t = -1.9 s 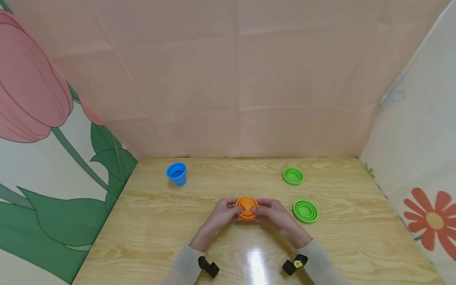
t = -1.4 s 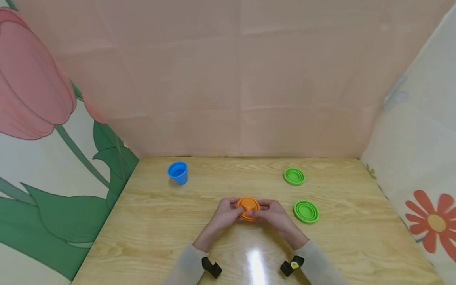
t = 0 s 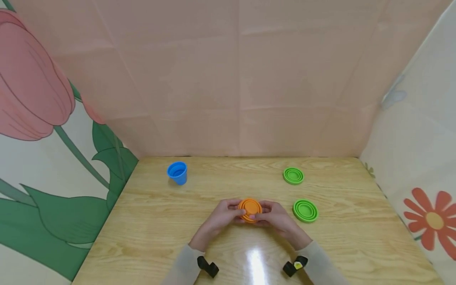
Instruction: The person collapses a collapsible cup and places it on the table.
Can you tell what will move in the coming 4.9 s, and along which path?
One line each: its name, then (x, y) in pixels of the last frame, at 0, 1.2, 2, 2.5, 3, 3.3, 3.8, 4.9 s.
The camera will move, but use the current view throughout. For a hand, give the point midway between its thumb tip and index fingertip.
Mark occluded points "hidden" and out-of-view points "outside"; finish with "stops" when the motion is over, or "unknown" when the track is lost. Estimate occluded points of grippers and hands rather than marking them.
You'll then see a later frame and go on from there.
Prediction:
right hand: (260, 211) (267, 211) (267, 210) (264, 209) (263, 209) (266, 209) (265, 213) (269, 205)

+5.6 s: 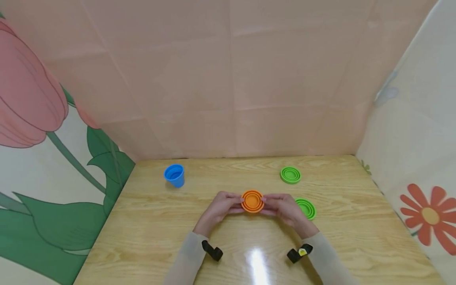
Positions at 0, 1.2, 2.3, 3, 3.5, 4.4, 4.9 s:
orange collapsible cup: (252, 201) (250, 177) stops
left hand: (253, 199) (253, 175) (252, 174) (242, 165) (212, 151) (174, 172) (178, 175)
right hand: (270, 199) (267, 175) (268, 175) (265, 167) (234, 167) (196, 173) (186, 176)

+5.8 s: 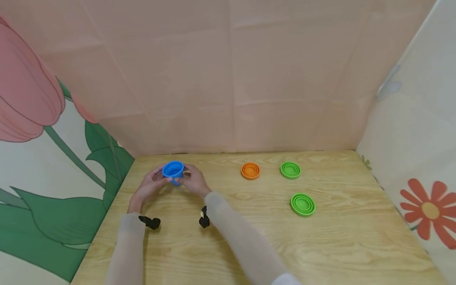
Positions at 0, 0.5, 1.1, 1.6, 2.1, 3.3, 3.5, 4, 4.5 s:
blue collapsible cup: (174, 173) (180, 174) (188, 173) (204, 174) (223, 185) (246, 202) (245, 202) (244, 207) (247, 210)
left hand: (178, 172) (184, 173) (193, 172) (210, 173) (228, 184) (252, 200) stops
right hand: (185, 172) (192, 172) (200, 172) (217, 171) (237, 183) (261, 202) stops

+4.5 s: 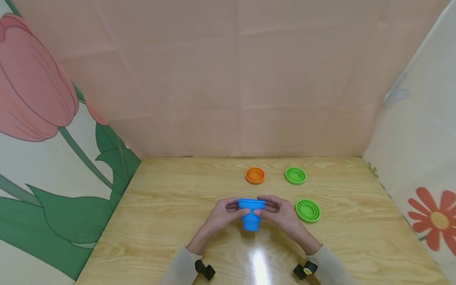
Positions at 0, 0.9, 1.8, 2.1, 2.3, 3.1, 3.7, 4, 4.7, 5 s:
blue collapsible cup: (251, 214) (251, 218) (248, 215) (248, 215) (248, 214) (248, 218) (250, 219) (250, 220) (251, 224) (252, 224)
left hand: (256, 205) (254, 207) (250, 207) (251, 207) (250, 207) (251, 210) (253, 213) (254, 214) (255, 217) (254, 219)
right hand: (265, 205) (266, 210) (266, 208) (266, 210) (266, 210) (264, 215) (266, 212) (266, 214) (266, 218) (265, 219)

